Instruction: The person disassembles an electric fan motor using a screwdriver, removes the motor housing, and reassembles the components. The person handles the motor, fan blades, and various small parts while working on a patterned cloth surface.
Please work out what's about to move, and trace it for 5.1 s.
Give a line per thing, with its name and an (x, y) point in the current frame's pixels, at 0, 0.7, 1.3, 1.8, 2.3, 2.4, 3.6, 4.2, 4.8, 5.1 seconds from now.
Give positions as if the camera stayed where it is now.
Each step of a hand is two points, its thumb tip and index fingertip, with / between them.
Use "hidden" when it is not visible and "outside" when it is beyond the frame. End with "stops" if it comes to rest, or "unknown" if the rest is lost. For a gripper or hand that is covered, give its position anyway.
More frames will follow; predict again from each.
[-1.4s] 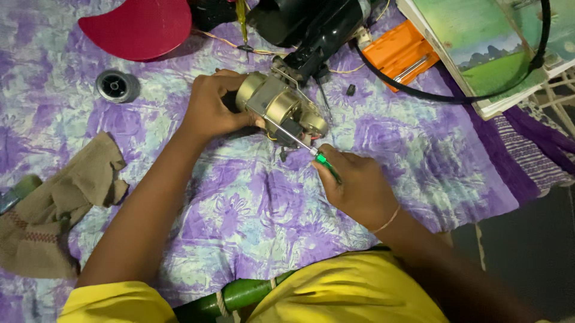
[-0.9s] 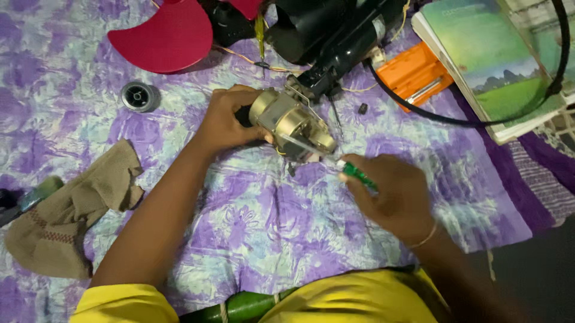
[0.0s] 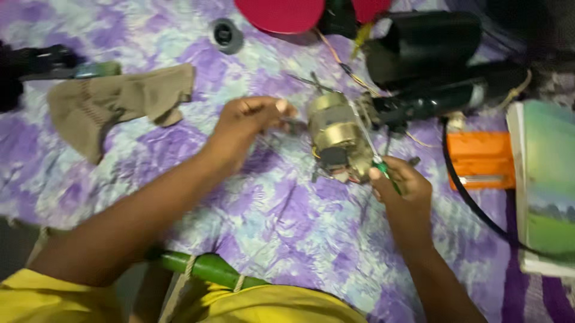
brass-colored fan motor: (334, 131) (334, 131) (334, 131) (334, 131) (337, 134) (340, 135) (356, 151) (362, 156) (415, 201) (407, 203)
green-handled screwdriver: (376, 157) (352, 176) (442, 165) (396, 166) (373, 160) (376, 159) (446, 162) (450, 155) (467, 157) (475, 157)
black fan stand column: (445, 94) (445, 94) (445, 94) (445, 94) (445, 94) (454, 87) (481, 93) (482, 101) (496, 127) (499, 128)
left hand: (281, 107)/(290, 112) (295, 143)/(303, 135) (292, 139)/(298, 117) (298, 154)/(302, 118) (344, 123)/(327, 115) (353, 129)/(333, 108) (332, 167)/(339, 125) (337, 179)/(347, 134) (391, 242)/(410, 209) (388, 241)/(394, 169)
right hand: (374, 174)/(376, 161) (354, 185)/(361, 171) (428, 162)/(444, 155) (388, 171)/(387, 174) (356, 176)/(358, 155) (355, 178)/(357, 157) (434, 170)/(440, 154) (442, 157)/(446, 147) (457, 159)/(448, 159) (464, 155)/(454, 152)

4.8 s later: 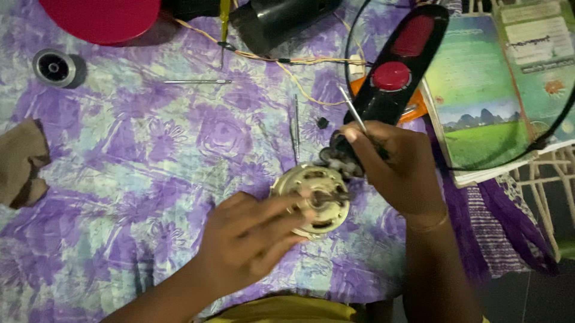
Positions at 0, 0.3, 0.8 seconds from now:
brass-colored fan motor: (313, 199) (310, 199) (293, 182)
left hand: (304, 244)/(309, 211) (303, 241)/(289, 166) (289, 214)/(275, 155)
right hand: (351, 134)/(347, 132) (354, 131)/(348, 126) (355, 138)/(352, 113)

